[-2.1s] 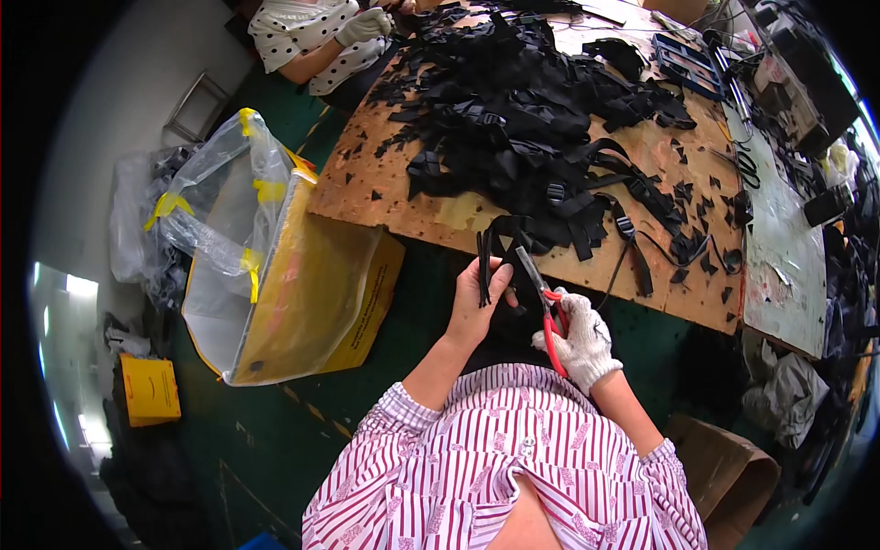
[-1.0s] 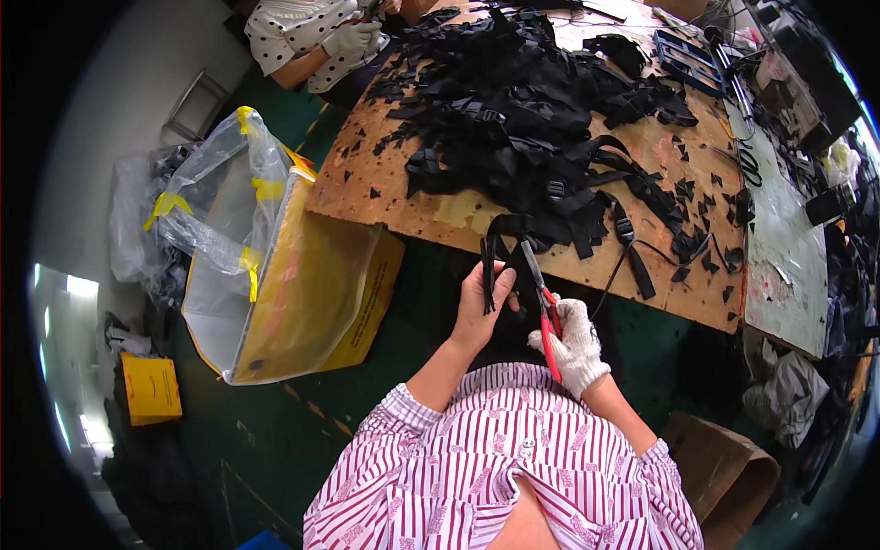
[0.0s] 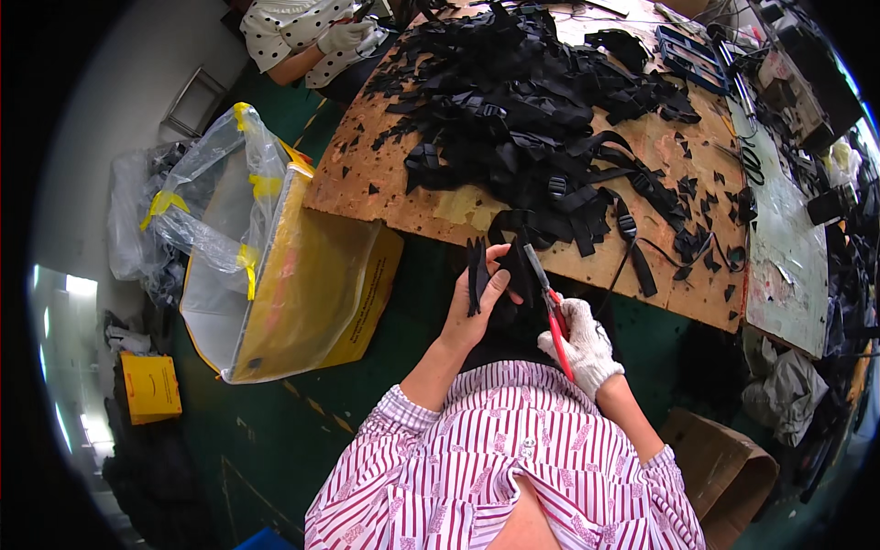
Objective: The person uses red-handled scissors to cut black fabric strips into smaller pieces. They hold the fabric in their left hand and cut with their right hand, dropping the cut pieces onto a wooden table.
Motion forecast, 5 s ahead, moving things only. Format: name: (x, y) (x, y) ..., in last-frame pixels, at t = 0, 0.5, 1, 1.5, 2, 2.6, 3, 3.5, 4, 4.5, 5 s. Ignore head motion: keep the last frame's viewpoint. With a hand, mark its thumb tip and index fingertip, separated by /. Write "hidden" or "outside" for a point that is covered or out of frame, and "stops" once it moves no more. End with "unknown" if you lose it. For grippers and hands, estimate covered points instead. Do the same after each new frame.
left hand: (507, 272)/(507, 250) (507, 272)/(508, 249) (508, 274)/(508, 249) (516, 281)/(516, 257) (519, 287)/(522, 265) (461, 254)/(461, 246) (272, 211)/(272, 189) (368, 202)/(363, 197) (403, 205)/(400, 205) (433, 195)/(425, 171) (445, 219)/(443, 211)
right hand: (540, 341)/(565, 312) (531, 338)/(558, 313) (537, 341)/(563, 312) (539, 333)/(563, 309) (542, 327)/(563, 307) (586, 308)/(598, 300) (588, 307)/(597, 301) (584, 307)/(591, 299) (584, 309)/(590, 301) (580, 314)/(588, 305) (578, 316)/(587, 309)

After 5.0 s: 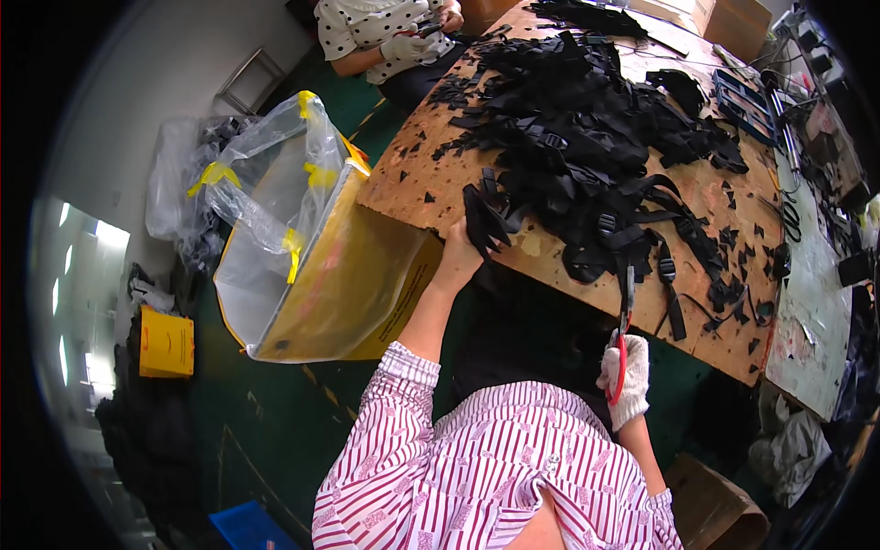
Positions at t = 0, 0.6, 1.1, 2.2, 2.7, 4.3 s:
left hand: (497, 238)/(497, 230) (492, 257)/(492, 245) (491, 240)/(489, 214) (414, 181)/(406, 172) (483, 239)/(481, 230) (518, 286)/(518, 281)
right hand: (609, 349)/(618, 344) (607, 352)/(617, 347) (602, 352)/(612, 346) (596, 361)/(609, 353) (580, 358)/(595, 347) (567, 370)/(597, 336)

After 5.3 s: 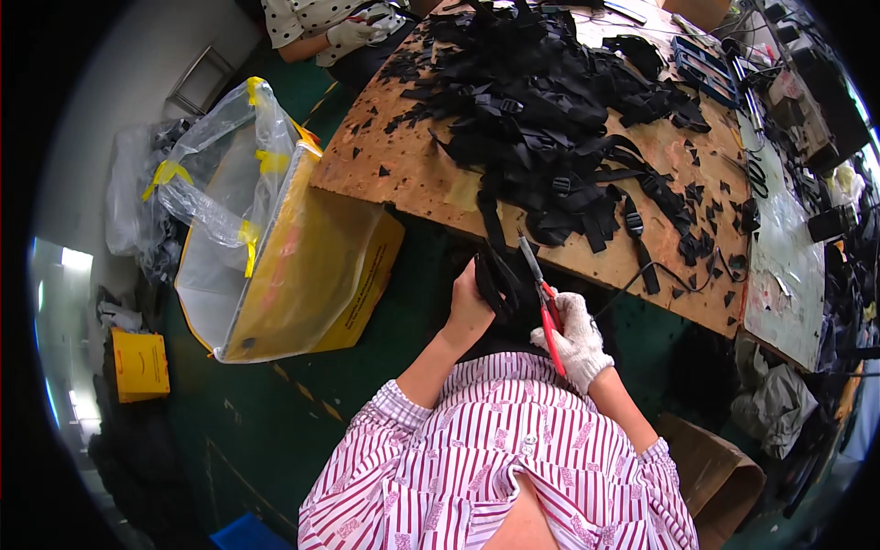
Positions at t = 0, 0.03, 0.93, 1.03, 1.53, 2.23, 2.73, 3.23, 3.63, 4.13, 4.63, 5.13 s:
left hand: (501, 284)/(497, 268) (501, 283)/(497, 268) (506, 276)/(499, 266) (505, 279)/(501, 267) (497, 292)/(498, 258) (489, 147)/(485, 145) (430, 150)/(420, 140) (477, 229)/(468, 207) (516, 280)/(511, 252) (491, 253)/(487, 262) (501, 271)/(492, 264) (501, 273)/(498, 272)
right hand: (531, 336)/(558, 305) (531, 336)/(557, 307) (530, 332)/(543, 313) (529, 328)/(543, 309) (563, 297)/(563, 299) (560, 308)/(568, 300) (556, 311)/(564, 303) (560, 289)/(568, 289) (544, 265)/(567, 253) (541, 312)/(560, 291) (533, 334)/(556, 305) (530, 334)/(553, 313)

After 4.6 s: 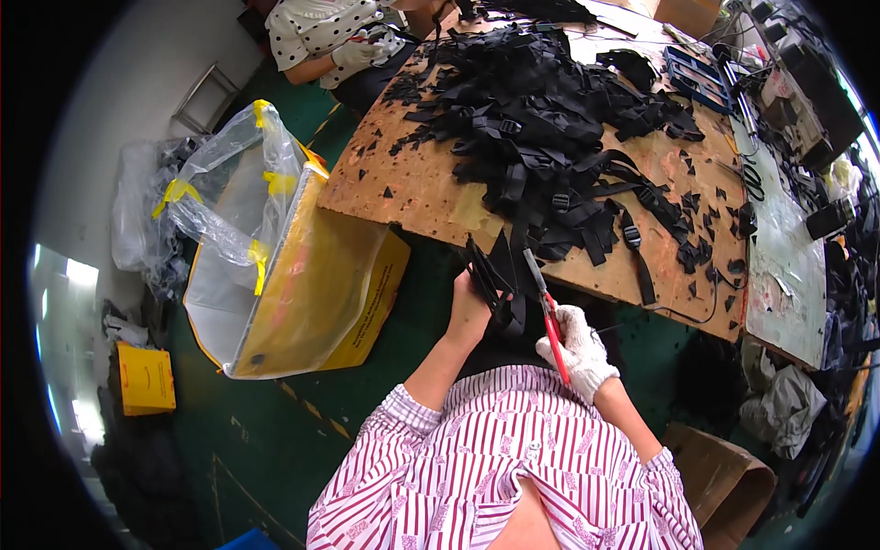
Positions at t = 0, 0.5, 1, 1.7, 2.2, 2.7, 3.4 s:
left hand: (504, 287)/(495, 281) (504, 289)/(501, 288) (507, 294)/(503, 294) (509, 295)/(504, 294) (508, 302)/(504, 299) (515, 313)/(510, 310) (518, 278)/(508, 268)
right hand: (537, 347)/(559, 318) (534, 347)/(556, 326) (543, 344)/(554, 321) (540, 350)/(554, 327) (540, 347)/(552, 326) (546, 317)/(565, 297) (568, 304)/(588, 292)

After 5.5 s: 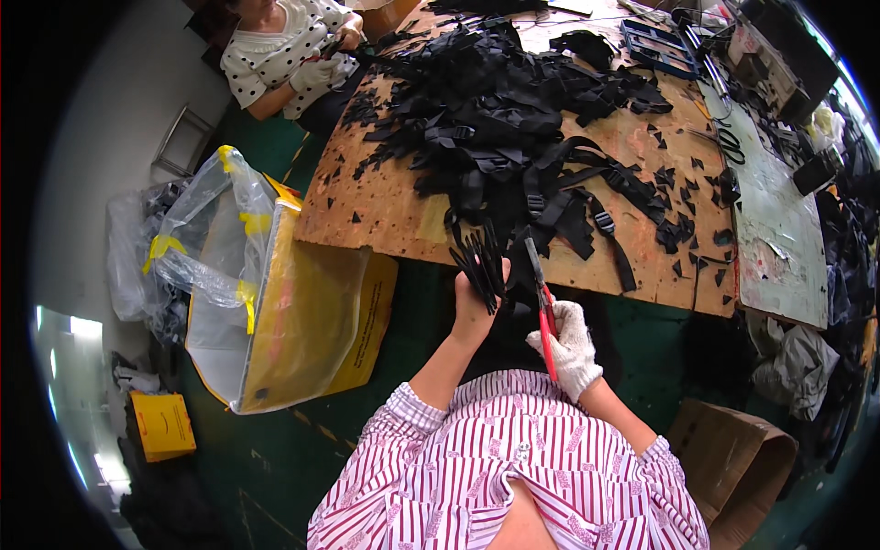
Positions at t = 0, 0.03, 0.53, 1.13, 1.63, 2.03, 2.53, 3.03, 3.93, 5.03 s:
black strap with buckle: (604, 223) (604, 223) (604, 223) (604, 223) (604, 223) (604, 223) (604, 223) (604, 223) (549, 234) (583, 248)
left hand: (506, 259)/(503, 274) (506, 259)/(502, 276) (493, 264)/(496, 278) (499, 268)/(501, 276) (471, 288)/(487, 281) (458, 290)/(468, 277) (343, 244)/(358, 254) (428, 281)/(416, 261) (476, 263)/(480, 255) (485, 271)/(477, 264)
right hand: (530, 335)/(550, 310) (528, 335)/(549, 310) (532, 337)/(549, 306) (525, 342)/(547, 317) (530, 338)/(545, 317) (542, 313)/(557, 299) (549, 306)/(571, 291) (516, 237)/(533, 213) (544, 249)/(561, 220) (538, 349)/(561, 308)

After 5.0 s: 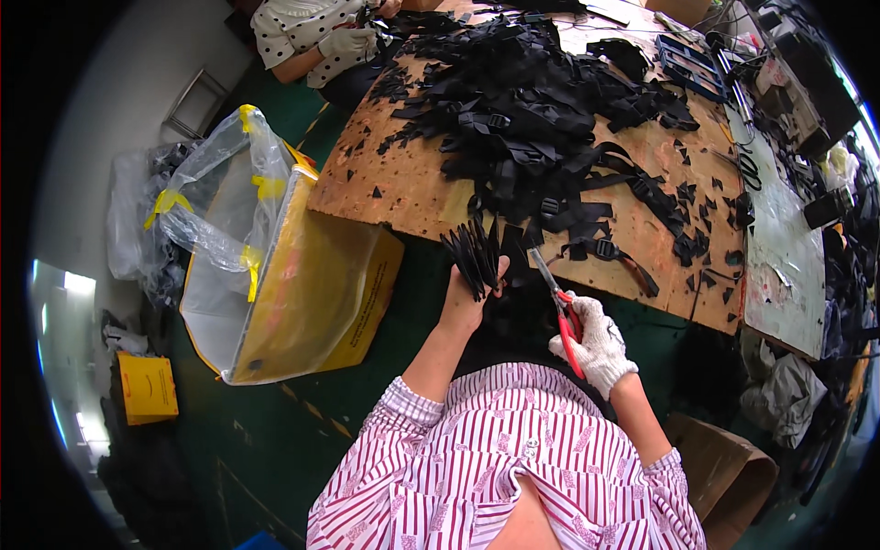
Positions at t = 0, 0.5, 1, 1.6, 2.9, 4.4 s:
black strap with buckle: (604, 250) (603, 253) (598, 261) (596, 269) (593, 277) hidden
left hand: (509, 260)/(499, 253) (514, 270)/(507, 264) (513, 271)/(505, 267) (521, 286)/(512, 298) (498, 278)/(492, 278) (521, 288)/(521, 263)
right hand: (551, 344)/(577, 306) (542, 346)/(570, 313) (536, 347)/(564, 319) (535, 341)/(561, 319) (601, 303)/(619, 294) (588, 307)/(607, 302)

